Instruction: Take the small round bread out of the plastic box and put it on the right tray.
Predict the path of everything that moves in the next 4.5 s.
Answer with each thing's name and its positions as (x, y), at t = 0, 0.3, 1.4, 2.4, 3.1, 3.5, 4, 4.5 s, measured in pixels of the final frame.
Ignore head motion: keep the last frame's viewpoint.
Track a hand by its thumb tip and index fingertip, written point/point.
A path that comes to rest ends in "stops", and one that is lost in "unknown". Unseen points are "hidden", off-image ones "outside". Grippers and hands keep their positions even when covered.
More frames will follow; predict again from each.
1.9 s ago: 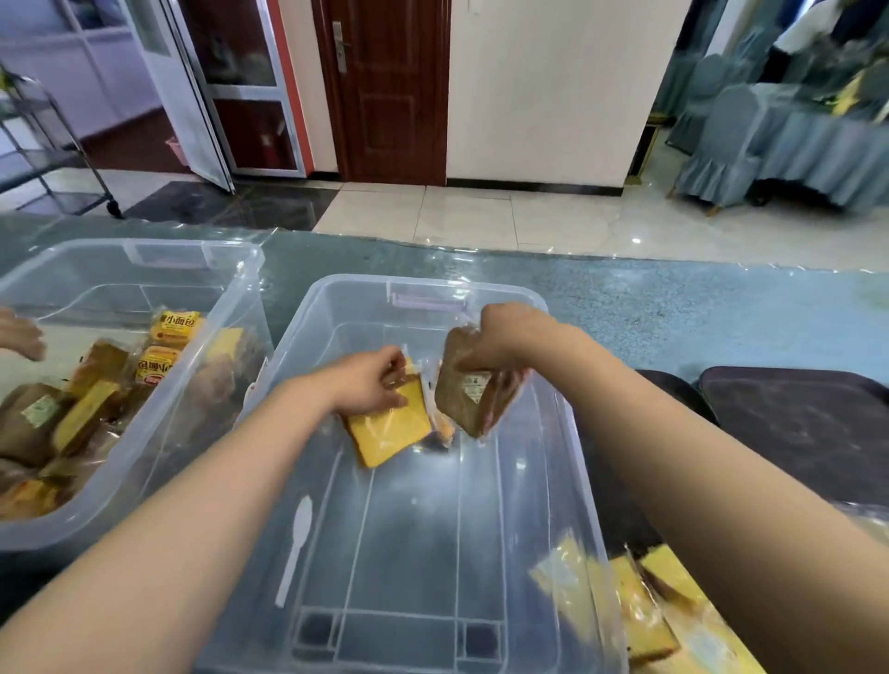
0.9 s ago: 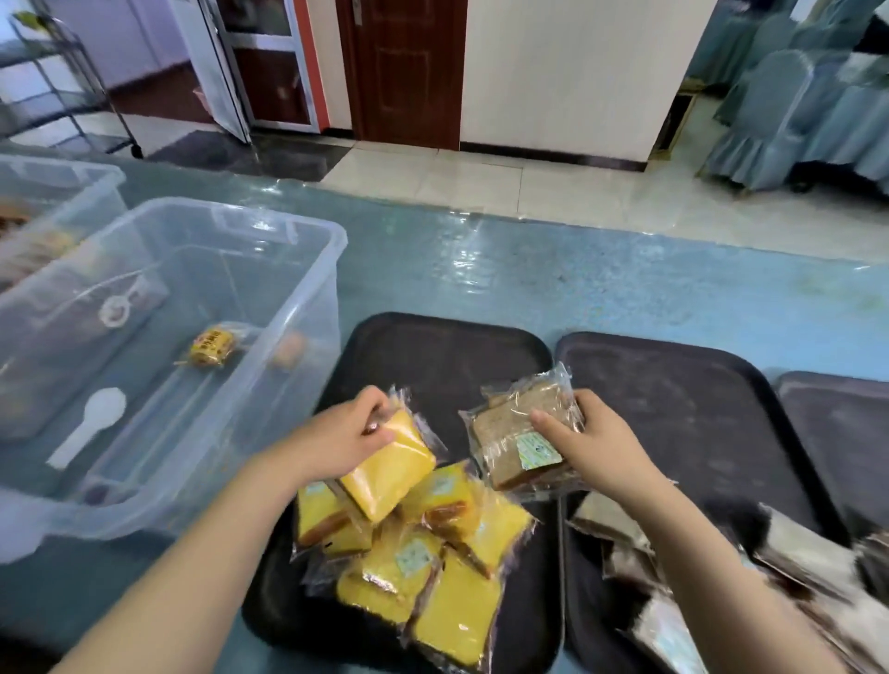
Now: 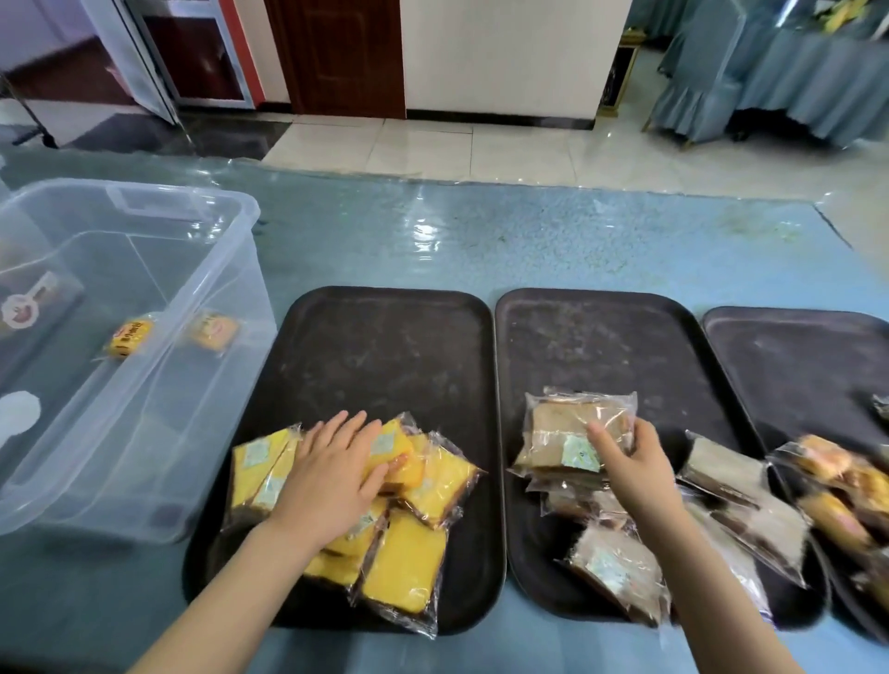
wrapped yellow bread slices: (338, 472) (316, 483) stops
wrapped brown bread slices: (576, 436) (635, 459) (637, 450) stops
small round wrapped bread: (131, 336) (131, 336) (131, 336) (131, 336) (142, 331) (127, 260) (301, 251) (573, 425)
small round wrapped bread: (214, 332) (214, 332) (214, 332) (214, 332) (206, 336) (162, 266) (416, 323) (717, 496)
left hand: (388, 453)/(380, 414) (468, 479)/(473, 442) (444, 425)/(455, 376) (108, 306)/(127, 280) (152, 340)/(163, 315) (113, 256)/(123, 246) (293, 258)/(307, 236) (589, 438)/(608, 404)
right hand: (591, 422)/(610, 418) (658, 444)/(692, 456) (580, 404)/(603, 359) (136, 298)/(155, 271) (191, 336)/(203, 321) (147, 256)/(151, 233) (416, 370)/(409, 280) (728, 529)/(715, 463)

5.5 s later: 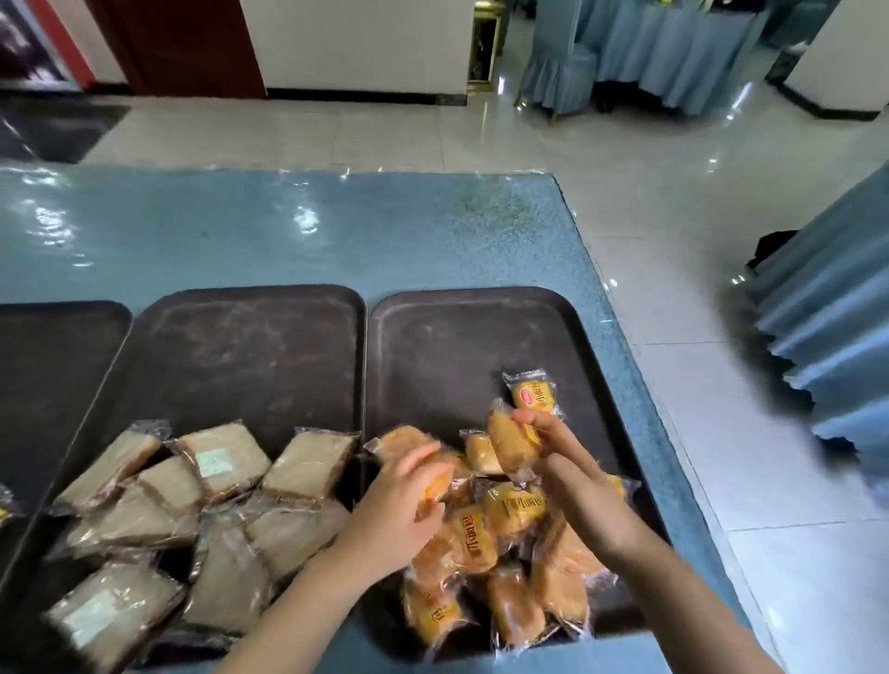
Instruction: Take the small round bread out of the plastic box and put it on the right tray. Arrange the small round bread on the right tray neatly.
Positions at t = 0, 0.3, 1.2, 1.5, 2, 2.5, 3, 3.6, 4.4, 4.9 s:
small round wrapped bread: (436, 482) (448, 482) (455, 472) stops
small round wrapped bread: (511, 439) (528, 451) (444, 340) (420, 314) stops
small round wrapped bread: (533, 397) (533, 397) (533, 397) (533, 397) (533, 397) (531, 399) (510, 372) (483, 370) (490, 322) (473, 305)
left hand: (444, 497)/(457, 458) (470, 497)/(465, 463) (424, 336)/(421, 331) (407, 315)/(397, 302) (412, 331)/(404, 310) (446, 402)/(449, 380) (525, 431)/(501, 373) (482, 384)/(472, 366) (441, 383)/(432, 357) (435, 389)/(428, 358)
right hand: (529, 464)/(511, 417) (526, 484)/(519, 424) (466, 356)/(471, 348) (439, 333)/(438, 323) (467, 341)/(473, 313) (523, 411)/(548, 382) (506, 374)/(521, 394) (523, 404)/(546, 367) (494, 331)/(499, 315) (481, 321)/(484, 299)

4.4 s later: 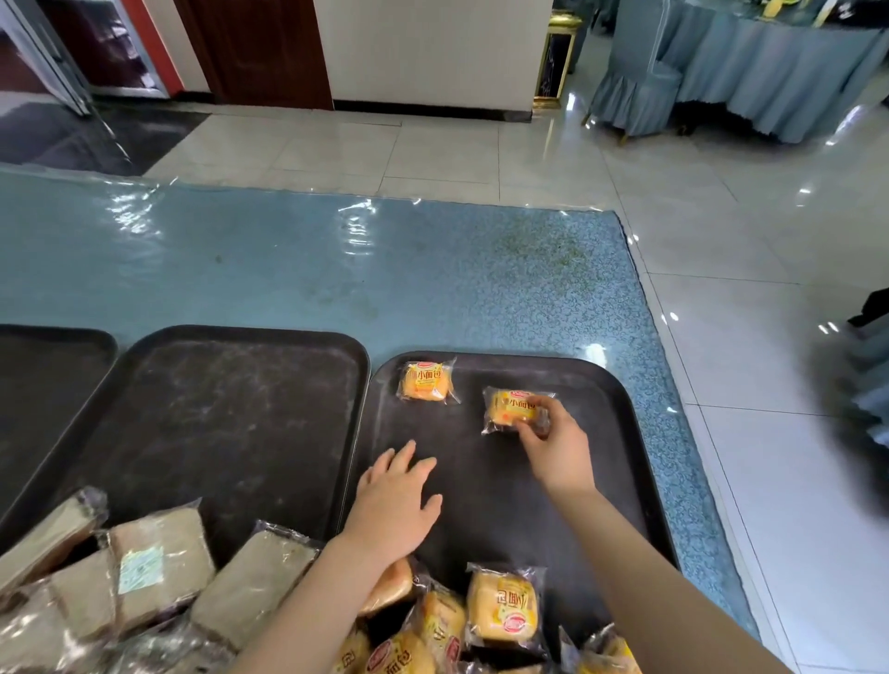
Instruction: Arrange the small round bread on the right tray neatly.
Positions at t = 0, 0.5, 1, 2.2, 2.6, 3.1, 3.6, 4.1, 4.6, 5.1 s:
small round wrapped bread: (514, 409) (497, 380) stops
small round wrapped bread: (503, 606) (503, 606) (503, 606) (513, 521) (500, 534) (573, 417) (568, 390) (577, 394) stops
small round wrapped bread: (620, 653) (620, 653) (620, 653) (620, 653) (620, 653) (620, 653) (620, 653) (620, 653) (632, 662) (680, 620)
left hand: (440, 488)/(434, 447) (433, 490)/(430, 445) (472, 526)/(474, 526) (497, 546)/(491, 503) (484, 514)/(476, 481) (468, 494)/(464, 457) (453, 509)/(458, 462) (467, 556)/(488, 545) (482, 667)/(518, 647) outside
right hand: (517, 422)/(526, 400) (505, 401)/(512, 372) (518, 497)/(519, 454) (519, 538)/(514, 533) (516, 585)/(498, 522) (590, 446)/(578, 409) (589, 415)/(570, 381) (598, 531)/(578, 489) outside/(659, 646) outside/(722, 649)

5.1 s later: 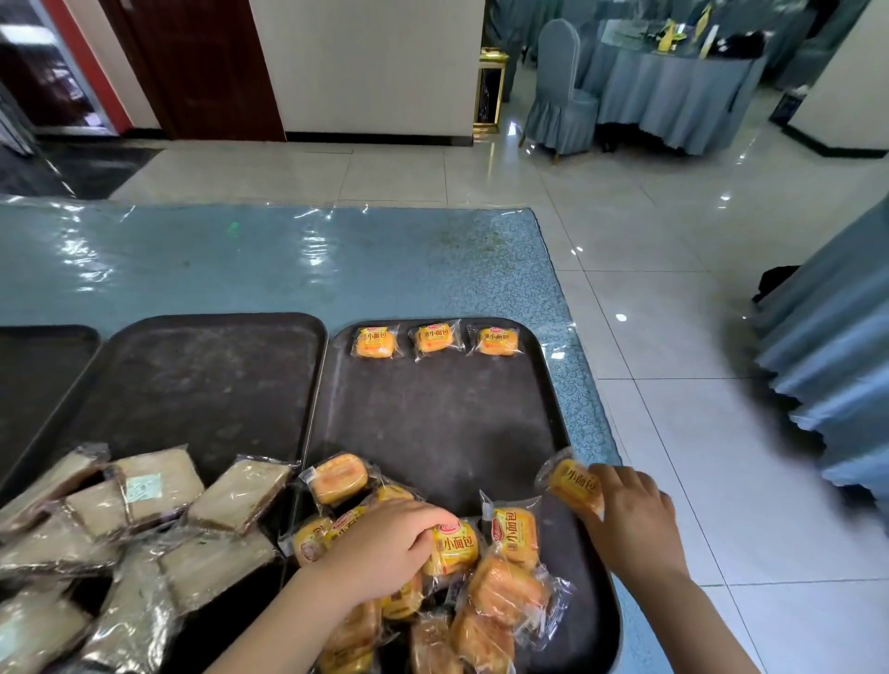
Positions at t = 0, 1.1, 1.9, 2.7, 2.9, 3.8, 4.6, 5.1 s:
small round wrapped bread: (575, 486) (388, 429) (367, 373) stops
small round wrapped bread: (338, 478) (338, 478) (338, 478) (342, 461) (362, 475) (407, 494) (414, 428) (434, 373)
left hand: (434, 523)/(463, 510) (363, 396)/(366, 390) (368, 407)/(363, 371) (349, 472)/(348, 426) (362, 470)/(367, 461) (398, 484)/(400, 472) (404, 449)/(389, 431) (403, 466)/(408, 456)
right hand: (574, 516)/(591, 484) (398, 437)/(391, 400) (391, 391)/(379, 354) (409, 490)/(403, 448) (394, 500)/(394, 441) (411, 465)/(424, 437) (425, 434)/(438, 424) (444, 374)/(455, 371)

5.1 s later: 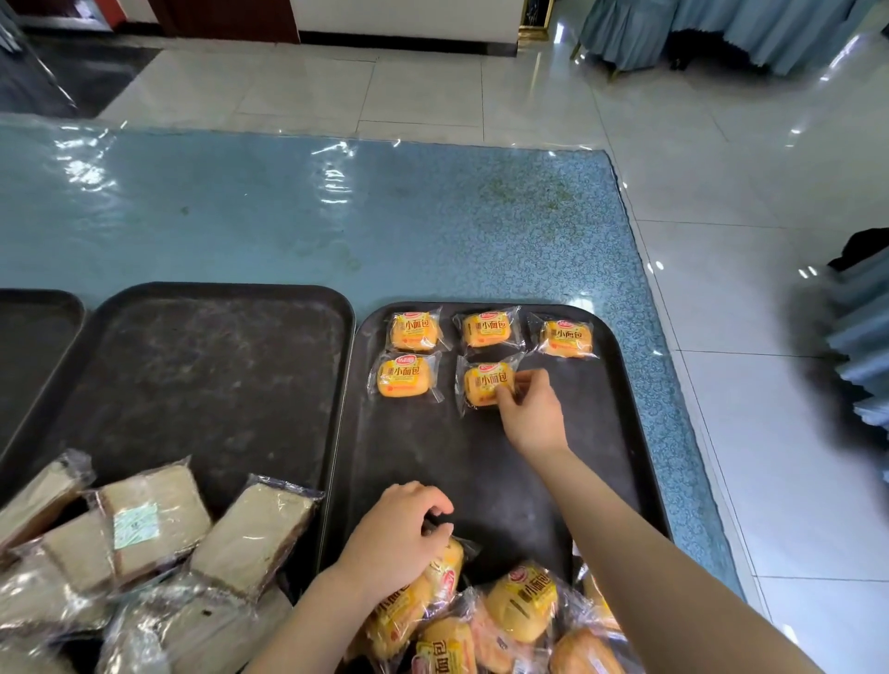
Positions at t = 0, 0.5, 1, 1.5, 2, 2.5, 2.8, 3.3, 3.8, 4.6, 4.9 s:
small round wrapped bread: (522, 602) (522, 602) (528, 608) (547, 578) (518, 541) (581, 396) (568, 383) stops
small round wrapped bread: (596, 598) (596, 598) (596, 598) (596, 598) (596, 598) (596, 598) (596, 598) (596, 598) (631, 615) (434, 572) (391, 499)
left hand: (453, 514)/(458, 496) (435, 522)/(444, 510) (485, 575)/(488, 563) (530, 596)/(509, 530) (485, 524)/(490, 506) (452, 530)/(470, 507) (447, 534)/(465, 510) (453, 539)/(467, 521) (485, 585)/(499, 565) (426, 560)/(418, 509) (367, 481)/(350, 473)
right hand: (502, 386)/(515, 383) (515, 444)/(529, 417) (510, 640)/(539, 553) (516, 624)/(576, 566) (537, 580)/(540, 561) (598, 417)/(602, 402) (588, 404)/(591, 389) (608, 511)/(608, 481) (603, 598)/(624, 538) (450, 579)/(462, 528) (427, 517)/(417, 473)

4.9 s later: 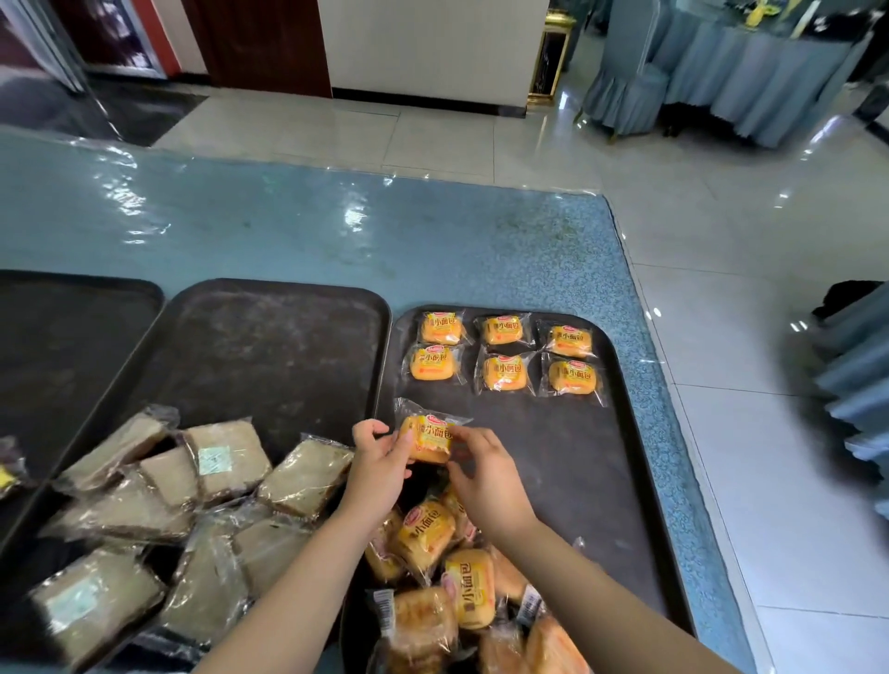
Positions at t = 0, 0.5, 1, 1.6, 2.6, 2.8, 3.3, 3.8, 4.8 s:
small round wrapped bread: (429, 436) (435, 408) stops
small round wrapped bread: (590, 597) (590, 597) (590, 597) (574, 581) (547, 554) (531, 548) (523, 549) (530, 453) (507, 408)
left hand: (407, 429)/(391, 425) (429, 430)/(428, 389) (423, 440)/(425, 392) (443, 517)/(465, 523) (511, 523)/(523, 533) (513, 545)/(513, 511) (502, 532)/(505, 483) (481, 494)/(484, 448) (490, 452)/(498, 394)
right hand: (454, 461)/(447, 426) (445, 428)/(452, 395) (473, 454)/(476, 411) (542, 575)/(561, 521) (539, 581)/(567, 569) (523, 605)/(532, 593) (541, 554)/(562, 533) (544, 456)/(546, 465) (516, 445)/(511, 413)

